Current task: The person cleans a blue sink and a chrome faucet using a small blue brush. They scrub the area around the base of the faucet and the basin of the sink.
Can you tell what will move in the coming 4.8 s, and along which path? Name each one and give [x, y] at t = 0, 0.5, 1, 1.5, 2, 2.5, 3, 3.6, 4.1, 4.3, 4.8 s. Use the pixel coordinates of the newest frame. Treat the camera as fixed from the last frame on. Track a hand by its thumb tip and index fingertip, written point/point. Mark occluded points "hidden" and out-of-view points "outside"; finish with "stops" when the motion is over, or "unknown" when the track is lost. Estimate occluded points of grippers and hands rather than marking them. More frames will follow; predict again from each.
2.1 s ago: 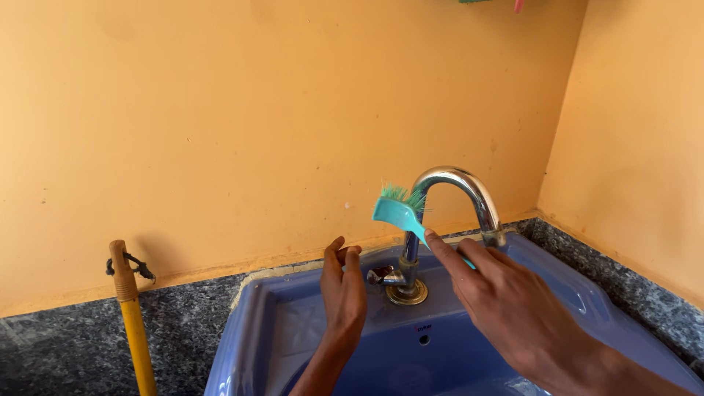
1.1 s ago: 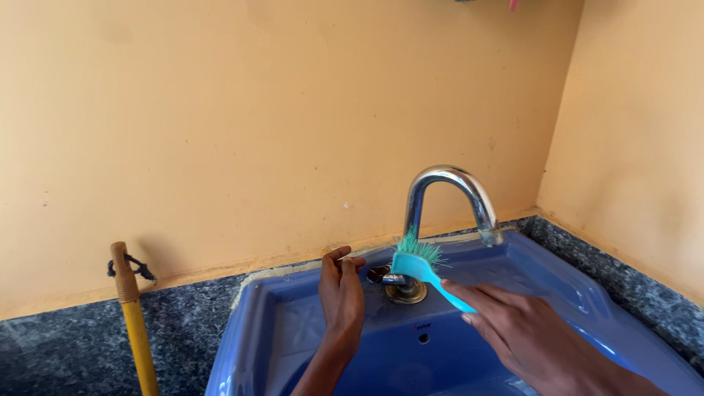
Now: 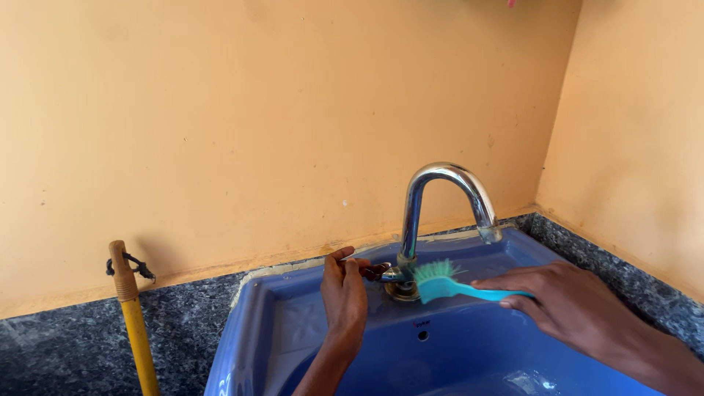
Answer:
small turquoise scrub brush: [456, 288] [446, 284] [449, 279] [452, 280] [460, 274] [459, 275] [447, 277] [435, 280] [426, 293] [439, 293] [432, 295]
left hand: [349, 261]/[353, 251] [348, 261]/[353, 251] [348, 262]/[352, 254] [353, 264]/[356, 253] [387, 255]/[385, 272] [389, 263]/[385, 277] [373, 249]/[376, 279] [366, 257]/[373, 258] [363, 258]/[371, 261] [362, 258]/[370, 261] [358, 258]/[365, 256]
right hand: [495, 304]/[464, 279] [492, 302]/[467, 283] [493, 293]/[476, 277] [495, 295]/[484, 280] [499, 294]/[490, 274] [498, 292]/[489, 273] [488, 297]/[477, 280] [476, 295]/[472, 281] [467, 304]/[463, 291] [480, 303]/[475, 288] [472, 294]/[467, 281]

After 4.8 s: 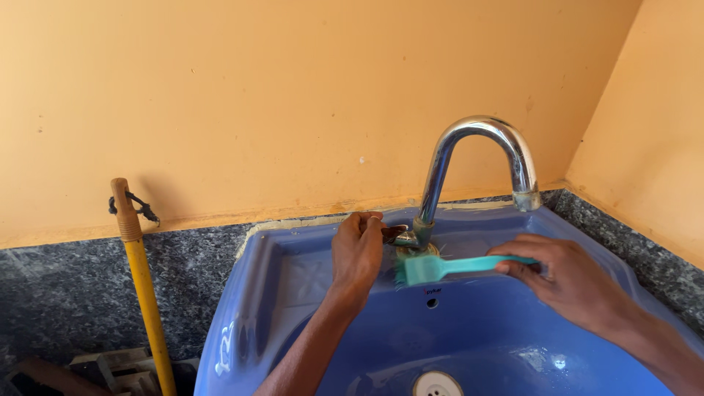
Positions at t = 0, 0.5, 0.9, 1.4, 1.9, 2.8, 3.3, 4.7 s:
small turquoise scrub brush: [447, 266] [470, 254] [467, 255] [464, 256] [477, 260] [484, 295] [467, 312] [454, 259]
right hand: [491, 269]/[486, 256] [524, 257]/[518, 249] [512, 260]/[502, 245] [510, 258]/[507, 246] [521, 262]/[512, 248] [536, 291]/[518, 280] [514, 309]/[494, 296] [512, 264]/[498, 247]

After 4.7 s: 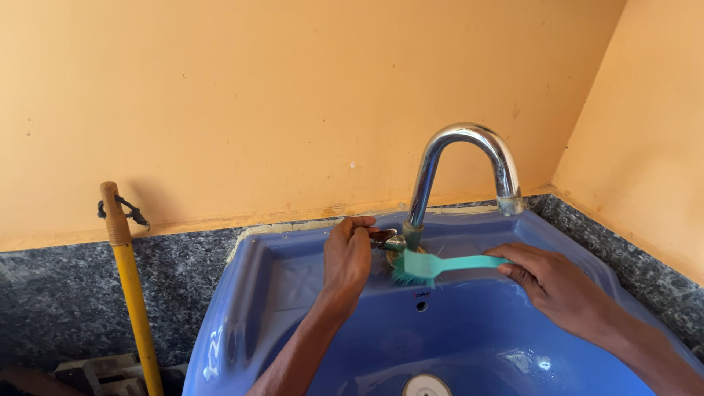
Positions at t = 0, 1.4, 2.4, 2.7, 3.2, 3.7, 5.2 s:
small turquoise scrub brush: [443, 264] [469, 234] [467, 237] [438, 245] [449, 255] [491, 187] [464, 245]
left hand: [358, 234]/[373, 226] [383, 253]/[392, 231] [361, 259]/[382, 222] [355, 256]/[379, 219] [347, 251]/[367, 214] [360, 252]/[371, 218] [366, 258]/[371, 222]
right hand: [499, 268]/[485, 252] [528, 243]/[524, 237] [520, 259]/[515, 245] [495, 267]/[482, 249] [499, 272]/[495, 251] [550, 236]/[546, 213] [507, 263]/[512, 254]

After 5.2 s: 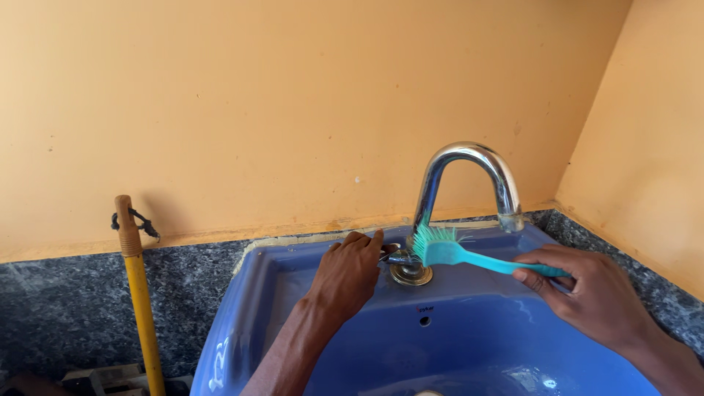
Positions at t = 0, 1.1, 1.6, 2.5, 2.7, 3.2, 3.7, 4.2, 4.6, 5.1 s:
small turquoise scrub brush: [466, 256] [469, 220] [442, 219] [493, 222] [526, 191] [567, 152] [492, 139] [448, 155] [446, 161] [454, 180]
right hand: [509, 275]/[515, 266] [521, 256]/[519, 240] [505, 261]/[491, 235] [571, 242]/[563, 237] [599, 216]/[588, 228] [631, 164]/[627, 152] [557, 149]/[558, 117] [481, 156]/[488, 147] [485, 170]/[492, 152] [499, 203]/[503, 183]

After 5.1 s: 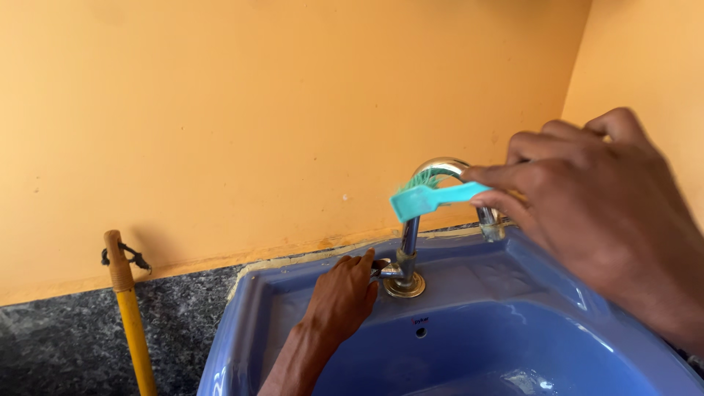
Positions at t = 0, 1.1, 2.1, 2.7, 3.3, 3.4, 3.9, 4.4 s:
small turquoise scrub brush: [440, 196] [433, 231] [527, 255] [486, 257] [482, 262] [479, 272] [481, 270] [493, 271]
right hand: [484, 215]/[487, 195] [471, 256]/[468, 228] [563, 251]/[566, 250] [526, 250]/[531, 252] [518, 260]/[523, 260] [517, 262]/[521, 264] [519, 263]/[524, 261] [527, 254]/[536, 256]

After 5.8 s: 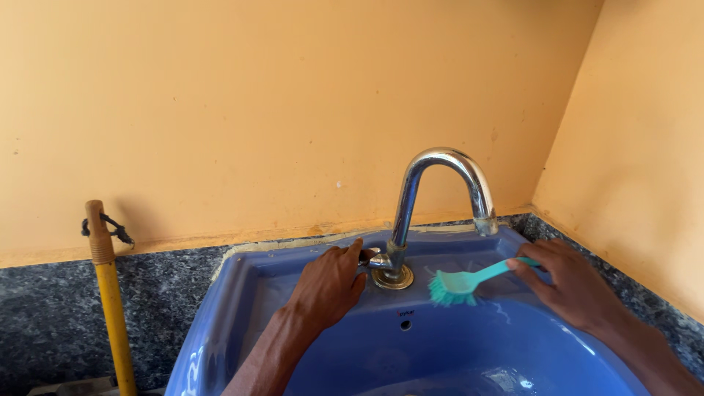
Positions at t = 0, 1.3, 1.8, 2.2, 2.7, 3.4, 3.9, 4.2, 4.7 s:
small turquoise scrub brush: [479, 276] [482, 331] [483, 330] [481, 329] [483, 317] [454, 314] [453, 317] [451, 313] [455, 326]
right hand: [507, 263]/[521, 265] [504, 327]/[513, 301] [501, 331]/[509, 306] [498, 330]/[508, 306] [499, 322]/[509, 296] [476, 326]/[491, 296] [473, 318]/[490, 291] [473, 319]/[490, 291] [476, 329]/[490, 299]

